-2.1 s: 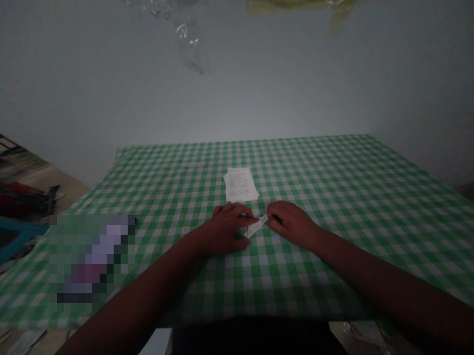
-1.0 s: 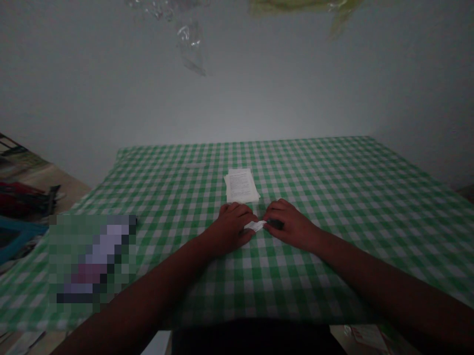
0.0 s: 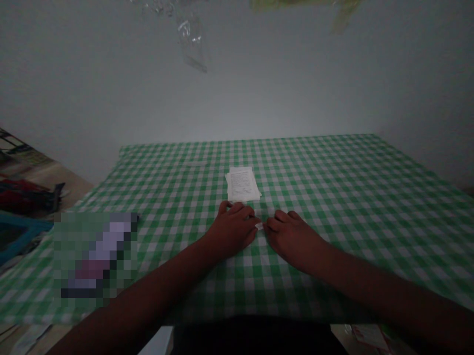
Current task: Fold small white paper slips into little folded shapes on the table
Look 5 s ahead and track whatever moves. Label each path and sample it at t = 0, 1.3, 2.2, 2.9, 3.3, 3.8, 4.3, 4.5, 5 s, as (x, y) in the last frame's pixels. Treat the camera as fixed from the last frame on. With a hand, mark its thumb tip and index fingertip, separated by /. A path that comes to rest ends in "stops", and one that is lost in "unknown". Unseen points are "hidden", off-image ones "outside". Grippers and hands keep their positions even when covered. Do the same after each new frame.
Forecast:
left hand: (256, 229)/(261, 224) (258, 231)/(261, 228) (257, 233)/(262, 228) (253, 237)/(259, 229) (247, 245)/(257, 233) (251, 243)/(257, 239) (257, 242)/(257, 236) (257, 238)/(258, 235) (256, 233)/(257, 233)
right hand: (269, 235)/(269, 236) (266, 233)/(264, 236) (265, 231)/(262, 234) (267, 226)/(265, 229) (262, 232)/(255, 230) (263, 240)/(256, 235) (265, 239)/(256, 235) (267, 239)/(259, 239) (266, 247)/(258, 244)

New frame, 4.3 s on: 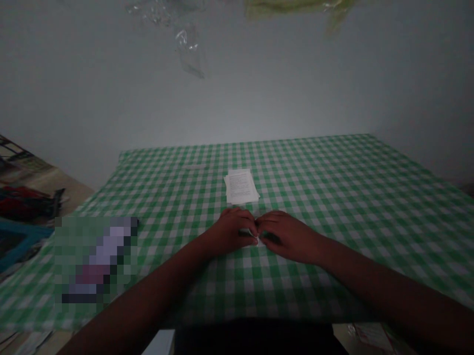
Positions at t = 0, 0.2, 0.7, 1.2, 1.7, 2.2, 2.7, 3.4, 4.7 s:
small folded white paper slip: (256, 235) (257, 237) (254, 233) (259, 239) (258, 230) (257, 222) (252, 224) (246, 215) (257, 223)
left hand: (257, 244)/(256, 238) (257, 240)/(257, 237) (255, 234)/(257, 234) (254, 233)/(257, 238) (254, 233)/(256, 236) (258, 237)/(250, 234) (252, 229)/(251, 222) (244, 224)/(253, 209) (252, 229)/(262, 219)
right hand: (264, 240)/(255, 237) (266, 240)/(258, 241) (265, 248)/(257, 246) (262, 248)/(255, 242) (261, 247)/(257, 246) (271, 228)/(269, 230) (266, 227)/(264, 230) (262, 230)/(250, 216) (259, 238)/(254, 228)

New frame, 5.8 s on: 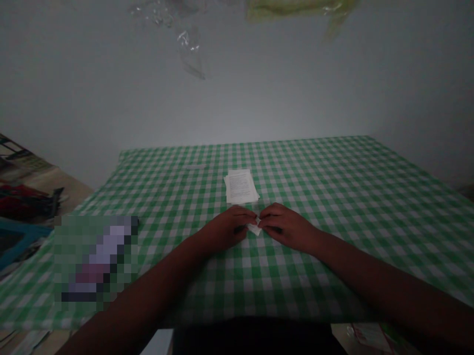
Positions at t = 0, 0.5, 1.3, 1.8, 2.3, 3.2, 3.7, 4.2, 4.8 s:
left hand: (246, 231)/(259, 226) (246, 231)/(259, 231) (252, 230)/(258, 225) (247, 226)/(253, 223) (245, 229)/(254, 219) (244, 225)/(246, 219) (249, 233)/(255, 224) stops
right hand: (265, 228)/(258, 230) (267, 234)/(256, 236) (268, 239)/(255, 239) (273, 240)/(256, 240) (264, 238)/(256, 236) (265, 239)/(256, 238) (263, 234)/(258, 234) stops

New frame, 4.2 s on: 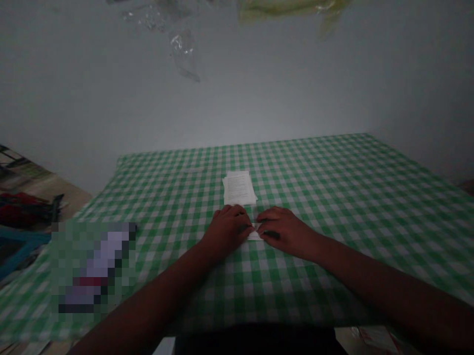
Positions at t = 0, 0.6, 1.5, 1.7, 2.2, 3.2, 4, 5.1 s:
left hand: (252, 231)/(251, 228) (243, 238)/(251, 229) (253, 240)/(252, 229) (252, 241)/(253, 229) (255, 241)/(253, 230) (250, 242)/(256, 240) (250, 243)/(252, 244) (248, 259)/(257, 249)
right hand: (262, 237)/(259, 237) (263, 237)/(259, 235) (263, 240)/(264, 243) (262, 229)/(261, 230) (263, 248)/(262, 232) (261, 239)/(263, 233) (260, 235)/(263, 231) (262, 234)/(264, 230)

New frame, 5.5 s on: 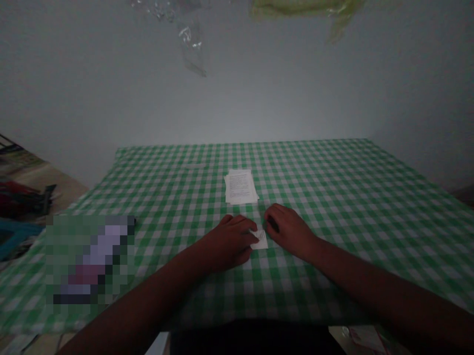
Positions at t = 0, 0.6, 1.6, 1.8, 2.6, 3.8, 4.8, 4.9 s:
left hand: (249, 252)/(258, 245) (256, 248)/(254, 243) (248, 235)/(248, 234) (247, 233)/(247, 234) (249, 228)/(244, 233) (248, 242)/(259, 234) (232, 242)/(255, 239) (231, 242)/(253, 240)
right hand: (269, 224)/(266, 224) (268, 252)/(263, 248) (263, 233)/(263, 235) (261, 230)/(264, 235) (258, 224)/(266, 231) (259, 226)/(266, 229) (264, 229)/(275, 223) (264, 229)/(275, 223)

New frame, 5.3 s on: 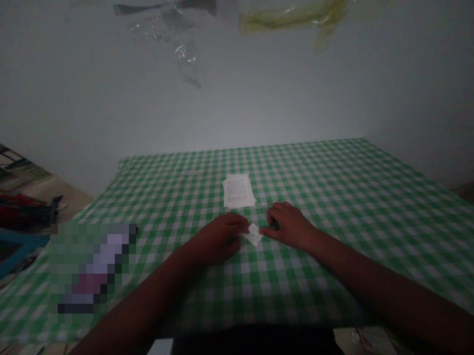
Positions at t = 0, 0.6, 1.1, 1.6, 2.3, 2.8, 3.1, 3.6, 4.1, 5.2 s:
left hand: (237, 242)/(252, 234) (253, 247)/(256, 237) (251, 230)/(253, 234) (250, 239)/(256, 229) (252, 248)/(254, 242) (254, 250)/(255, 241) (252, 252)/(250, 242) (247, 246)/(250, 242) (245, 234)/(245, 237) (245, 234)/(241, 238)
right hand: (262, 232)/(271, 226) (269, 234)/(269, 227) (259, 233)/(263, 237) (259, 234)/(262, 228) (265, 239)/(259, 236) (265, 240)/(262, 243) (259, 251)/(256, 238) (262, 245)/(259, 241) (258, 233)/(260, 237) (256, 229)/(263, 234)

